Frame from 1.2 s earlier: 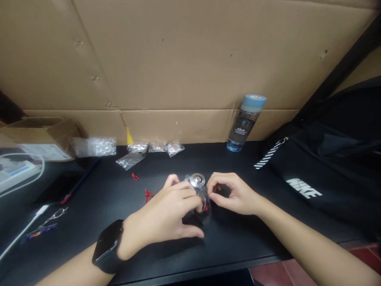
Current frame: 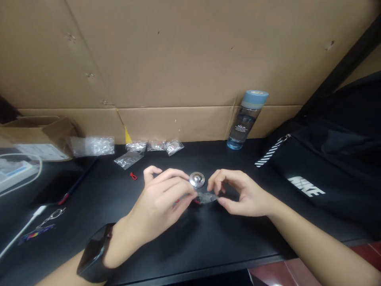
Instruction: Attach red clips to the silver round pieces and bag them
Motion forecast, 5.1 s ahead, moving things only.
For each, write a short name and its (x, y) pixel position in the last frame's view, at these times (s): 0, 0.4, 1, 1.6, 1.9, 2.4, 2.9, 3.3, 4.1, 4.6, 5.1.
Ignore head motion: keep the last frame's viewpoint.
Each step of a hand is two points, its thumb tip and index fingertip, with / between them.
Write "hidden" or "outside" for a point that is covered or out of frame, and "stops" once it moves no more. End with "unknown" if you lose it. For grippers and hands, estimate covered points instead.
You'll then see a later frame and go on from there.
small clear plastic bag with silver piece: (206, 198) (201, 199) (203, 198) (201, 198) (200, 196) (198, 195) (199, 209) (198, 214) (171, 147) (171, 144) (173, 145)
left hand: (192, 189)/(192, 196) (191, 195)/(190, 199) (195, 205)/(199, 182) (189, 204)/(201, 183) (189, 202)/(200, 180) (184, 195)/(191, 183) (190, 204)/(189, 212) (191, 204)/(184, 210) (159, 169)/(163, 170) (162, 171)/(164, 171) (163, 179)/(169, 177)
right hand: (221, 201)/(219, 195) (215, 202)/(210, 191) (215, 187)/(208, 179) (211, 200)/(203, 182) (212, 195)/(204, 179) (210, 197)/(202, 189) (210, 211)/(205, 210) (208, 223)/(196, 210) (178, 146)/(175, 142) (174, 148)/(175, 144) (197, 191)/(187, 179)

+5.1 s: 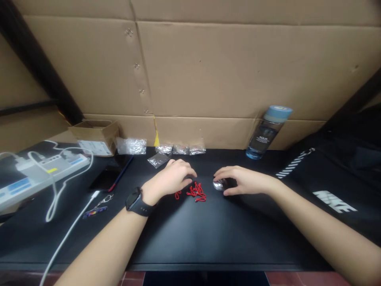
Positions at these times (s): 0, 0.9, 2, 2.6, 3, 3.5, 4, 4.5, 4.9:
red clip: hidden (198, 187) (223, 185) (218, 186) hidden hidden hidden hidden hidden
left hand: (191, 180)/(196, 179) (199, 185)/(199, 188) (219, 182)/(222, 184) (215, 184)/(218, 191) (219, 187)/(221, 189) (218, 185)/(221, 190) (218, 187)/(221, 192) (214, 184)/(216, 187) (216, 189)/(213, 182)
right hand: (223, 194)/(213, 182) (231, 190)/(223, 177) (229, 197)/(224, 174) (225, 198)/(220, 175) (226, 196)/(221, 178) (227, 191)/(222, 176) (226, 199)/(224, 175) (225, 200)/(226, 175) (225, 203)/(221, 178)

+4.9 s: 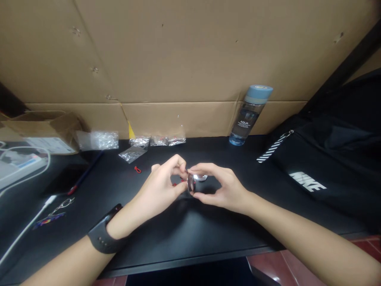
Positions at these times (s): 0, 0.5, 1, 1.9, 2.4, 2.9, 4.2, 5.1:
silver round piece: (191, 184) (193, 182) (192, 171) (197, 177) (195, 174) (177, 163) (176, 165) hidden
red clip: hidden hidden hidden (199, 175) (203, 174) (183, 163) (187, 169) hidden
left hand: (188, 181)/(184, 175) (190, 182)/(184, 175) (198, 178)/(192, 164) (201, 187)/(201, 166) (201, 185)/(199, 165) (183, 169)/(180, 158) (183, 168)/(183, 170) (195, 178)/(195, 179)
right hand: (196, 196)/(190, 170) (194, 198)/(195, 164) (198, 186)/(199, 169) (204, 178)/(202, 179) (210, 173)/(208, 177) (206, 171)/(203, 167) (205, 180)/(197, 169) (204, 189)/(198, 161)

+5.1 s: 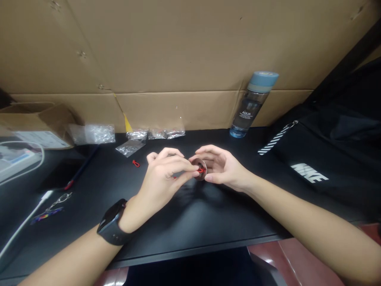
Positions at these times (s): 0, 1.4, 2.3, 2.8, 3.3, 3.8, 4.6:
red clip: (201, 170) (186, 169) (188, 169) (188, 169) (188, 169) (195, 171) (187, 169)
right hand: (205, 182)/(198, 154) (199, 182)/(192, 166) (199, 179)/(200, 157) (197, 182)/(200, 158) (197, 183)/(199, 159) (198, 184)/(201, 158) (197, 185)/(197, 161)

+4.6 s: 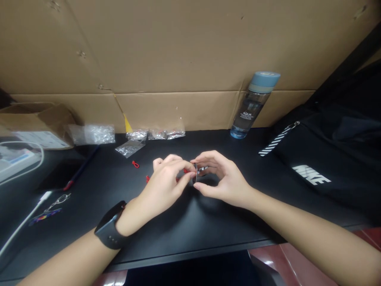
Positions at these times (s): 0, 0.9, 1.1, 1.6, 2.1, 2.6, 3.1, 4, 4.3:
silver round piece: (195, 173) (195, 175) (196, 172) (196, 172) (195, 178) (195, 173) (195, 171) (196, 166) (196, 164)
left hand: (192, 173)/(194, 176) (195, 175)/(197, 177) (194, 175)/(196, 174) (190, 171)/(193, 174) (190, 176)/(192, 178) (194, 172)/(194, 176) (194, 172)/(195, 172) (199, 170)/(196, 156) (200, 174)/(193, 156)
right hand: (197, 187)/(196, 163) (199, 188)/(193, 166) (197, 187)/(195, 162) (196, 186)/(197, 162) (199, 190)/(190, 171) (199, 184)/(193, 163) (197, 185)/(196, 159) (199, 179)/(198, 158) (205, 169)/(201, 168)

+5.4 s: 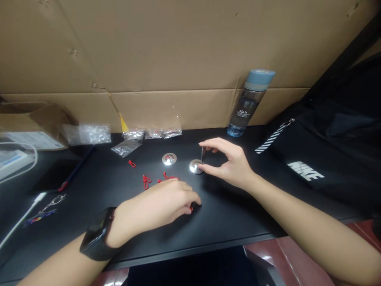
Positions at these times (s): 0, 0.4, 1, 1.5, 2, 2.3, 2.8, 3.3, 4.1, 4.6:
silver round piece: (202, 155) (202, 159) (199, 162) (198, 166) (197, 169) (195, 170) (192, 173) (193, 166) (195, 171) (208, 155)
red clip: (192, 208) (190, 179) (180, 196) (193, 165) (196, 167) (194, 171) (190, 170) (187, 168) (190, 171) (212, 153)
left hand: (190, 209)/(197, 209) (189, 177)/(190, 177) (180, 197)/(182, 198) (189, 169)/(190, 165) (191, 166)/(193, 167) (190, 167)/(192, 168) (190, 171)/(191, 177) (198, 176)/(189, 153) (197, 180)/(196, 165) (174, 166)/(179, 151)
right hand: (201, 165)/(199, 146) (200, 176)/(198, 149) (199, 179)/(196, 153) (198, 185)/(195, 155) (197, 190)/(193, 159) (194, 191)/(191, 160) (192, 191)/(187, 163) (195, 178)/(193, 155) (202, 168)/(201, 170) (215, 153)/(218, 154)

